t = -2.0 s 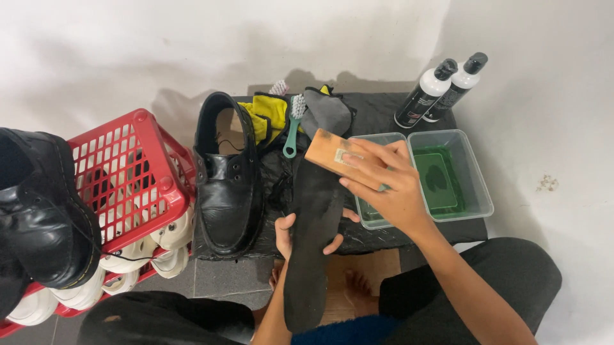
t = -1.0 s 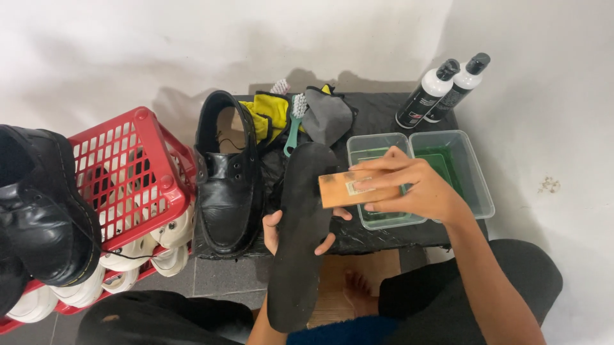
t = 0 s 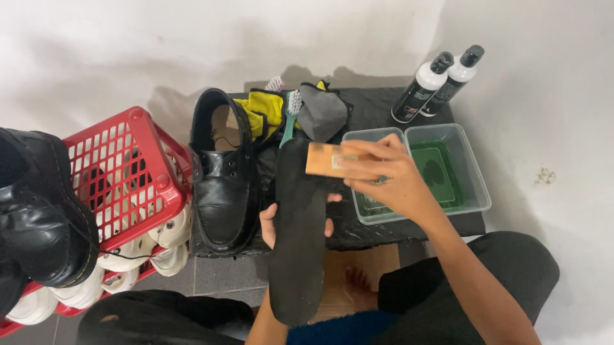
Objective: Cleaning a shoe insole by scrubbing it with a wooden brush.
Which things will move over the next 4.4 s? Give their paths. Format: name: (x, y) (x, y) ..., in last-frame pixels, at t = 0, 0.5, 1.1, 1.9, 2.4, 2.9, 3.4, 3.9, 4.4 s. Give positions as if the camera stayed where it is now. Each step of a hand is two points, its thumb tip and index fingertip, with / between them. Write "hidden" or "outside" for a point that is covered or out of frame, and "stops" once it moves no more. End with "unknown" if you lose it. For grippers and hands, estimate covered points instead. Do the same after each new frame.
black shoe insole: (298, 231) (298, 230) (306, 223) (332, 223) (333, 222) (340, 228) (333, 228) (318, 229) (324, 229)
wooden scrub brush: (344, 161) (338, 187) (347, 171) (339, 160) (325, 175) (335, 159) (316, 170) (308, 178) (317, 158)
left hand: (275, 200)/(308, 174) (266, 200)/(293, 176) (283, 199)/(313, 188) (322, 204)/(319, 176) (320, 209)/(316, 172) (324, 210)/(321, 172) (316, 210)/(314, 172) (302, 205)/(307, 166) (310, 203)/(313, 173)
right hand: (348, 176)/(338, 162) (342, 201)/(334, 186) (350, 188)/(341, 176) (337, 183)/(339, 157) (325, 197)/(323, 170) (330, 177)/(334, 157) (317, 194)/(319, 173) (313, 172)/(318, 156) (312, 185)/(315, 172)

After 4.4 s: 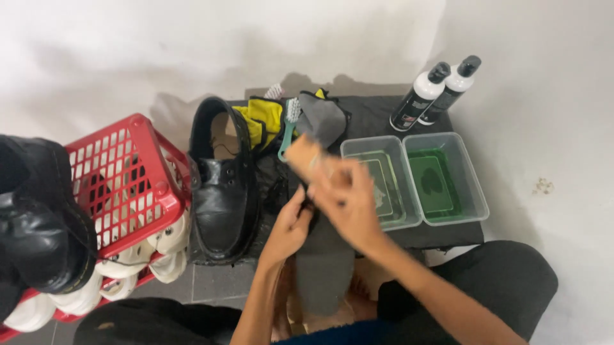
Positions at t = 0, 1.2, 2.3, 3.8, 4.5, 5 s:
black shoe insole: (322, 235) (302, 233) (296, 236) (293, 233) (312, 228) (311, 228)
wooden scrub brush: (316, 165) (307, 164) (318, 158) (340, 171) (348, 176) (350, 187)
left hand: (309, 209)/(312, 179) (274, 201)/(300, 187) (275, 189)/(335, 195) (270, 193)/(331, 193) (292, 188)/(314, 203) (288, 190)/(309, 197)
right hand: (310, 191)/(313, 178) (307, 181)/(312, 151) (320, 179)/(321, 162) (344, 190)/(336, 167) (355, 196)/(344, 164) (359, 207)/(346, 176)

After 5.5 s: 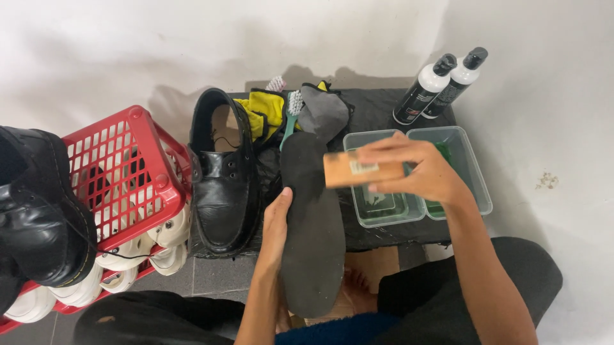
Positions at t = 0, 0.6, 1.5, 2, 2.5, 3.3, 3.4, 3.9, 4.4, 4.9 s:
black shoe insole: (312, 225) (316, 225) (321, 223) (320, 227) (324, 220) (323, 228) (326, 227) (327, 229) (329, 228) (339, 234)
wooden scrub brush: (364, 167) (363, 183) (357, 166) (355, 175) (352, 164) (358, 176) (359, 164) (361, 178) (362, 163) (357, 157)
left hand: (296, 185)/(310, 190) (304, 189)/(307, 191) (302, 184)/(322, 192) (304, 193)/(312, 195) (299, 187)/(325, 191) (301, 188)/(319, 189) (299, 188)/(323, 190) (297, 193)/(318, 183) (297, 194)/(311, 179) (317, 202)/(328, 182)
right hand: (371, 190)/(361, 158) (372, 202)/(359, 174) (360, 188)/(353, 160) (358, 198)/(349, 169) (354, 185)/(350, 155) (360, 198)/(351, 170) (358, 186)/(354, 157) (364, 200)/(354, 172) (360, 190)/(365, 138) (353, 181)/(360, 143)

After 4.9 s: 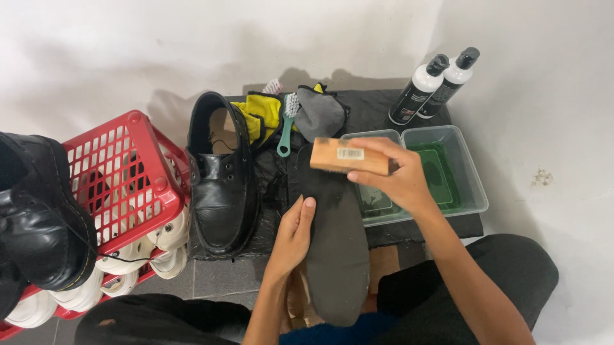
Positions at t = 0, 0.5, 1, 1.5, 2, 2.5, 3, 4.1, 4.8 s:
black shoe insole: (335, 233) (329, 221) (329, 230) stops
wooden scrub brush: (350, 156) (347, 165) (343, 155) (342, 158) (330, 164) (348, 147) (356, 150) (345, 159) (340, 170)
left hand: (313, 201)/(323, 181) (299, 195)/(300, 166) (299, 198)/(293, 168) (302, 198)/(297, 168) (304, 201)/(298, 173) (307, 200)/(300, 170) (307, 200)/(300, 170) (310, 199)/(303, 171) (306, 200)/(297, 172)
right hand: (347, 180)/(353, 142) (346, 188)/(348, 151) (340, 177)/(349, 139) (338, 181)/(346, 143) (325, 188)/(336, 149) (340, 166)/(353, 135) (348, 163)/(359, 136) (339, 177)/(349, 145) (338, 192)/(341, 157)

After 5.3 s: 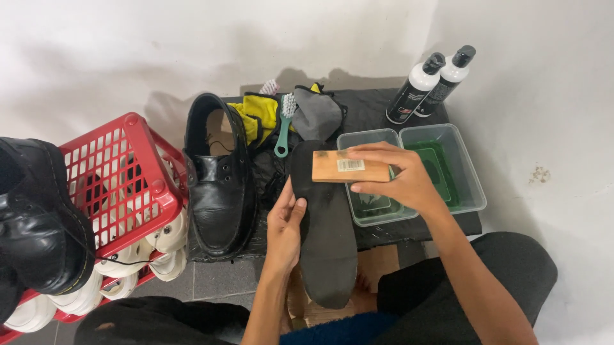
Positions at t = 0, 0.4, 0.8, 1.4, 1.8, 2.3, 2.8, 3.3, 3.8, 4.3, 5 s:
black shoe insole: (326, 224) (326, 227) (322, 232) (293, 230) (299, 235) (297, 231) (322, 221) (327, 224) (322, 223) (319, 227) (332, 227)
wooden scrub brush: (351, 167) (354, 157) (346, 161) (316, 181) (314, 183) (308, 194) (339, 172) (343, 168) (345, 174) (347, 172) (360, 156)
left hand: (300, 199)/(291, 172) (299, 198)/(289, 170) (297, 198)/(287, 172) (275, 197)/(278, 172) (268, 199)/(292, 178) (270, 186)/(302, 168) (291, 182)/(311, 177) (302, 187)/(318, 182) (295, 191)/(306, 182) (285, 192)/(299, 190) (309, 196)/(316, 188)
right hand: (351, 190)/(350, 155) (352, 179)/(355, 144) (346, 184)/(347, 149) (313, 207)/(318, 169) (313, 206)/(318, 170) (308, 212)/(310, 179) (340, 190)/(340, 160) (345, 191)/(344, 156) (350, 199)/(344, 161) (355, 197)/(347, 158) (356, 182)/(362, 145)

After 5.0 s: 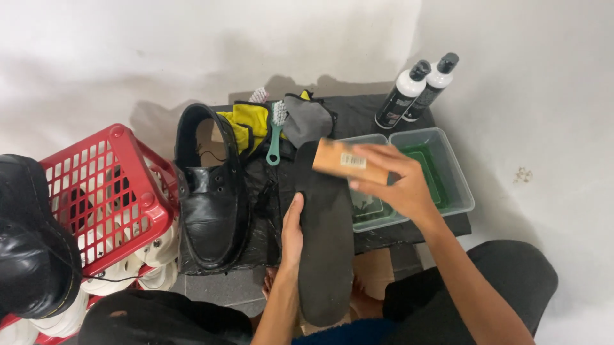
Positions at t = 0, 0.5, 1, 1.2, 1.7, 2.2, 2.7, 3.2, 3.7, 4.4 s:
black shoe insole: (325, 232) (318, 230) (318, 231) (320, 232) (318, 232) (322, 231) (327, 232) (317, 216) (308, 235) (304, 236)
wooden scrub brush: (352, 162) (356, 141) (353, 137) (328, 166) (322, 169) (335, 170) (331, 164) (316, 179) (328, 164) (321, 179)
left hand: (302, 202)/(309, 194) (295, 203)/(298, 191) (291, 208)/(294, 195) (295, 206)/(298, 191) (291, 205)/(292, 194) (301, 200)/(305, 187) (308, 200)/(317, 182) (273, 197)/(295, 176) (282, 200)/(330, 191) (276, 202)/(331, 195)
right hand: (349, 187)/(354, 151) (354, 164)/(365, 129) (348, 157)/(360, 124) (327, 184)/(329, 151) (326, 193)/(323, 156) (338, 194)/(332, 156) (334, 187)/(332, 152) (320, 204)/(317, 165) (327, 187)/(330, 150) (326, 202)/(323, 166)

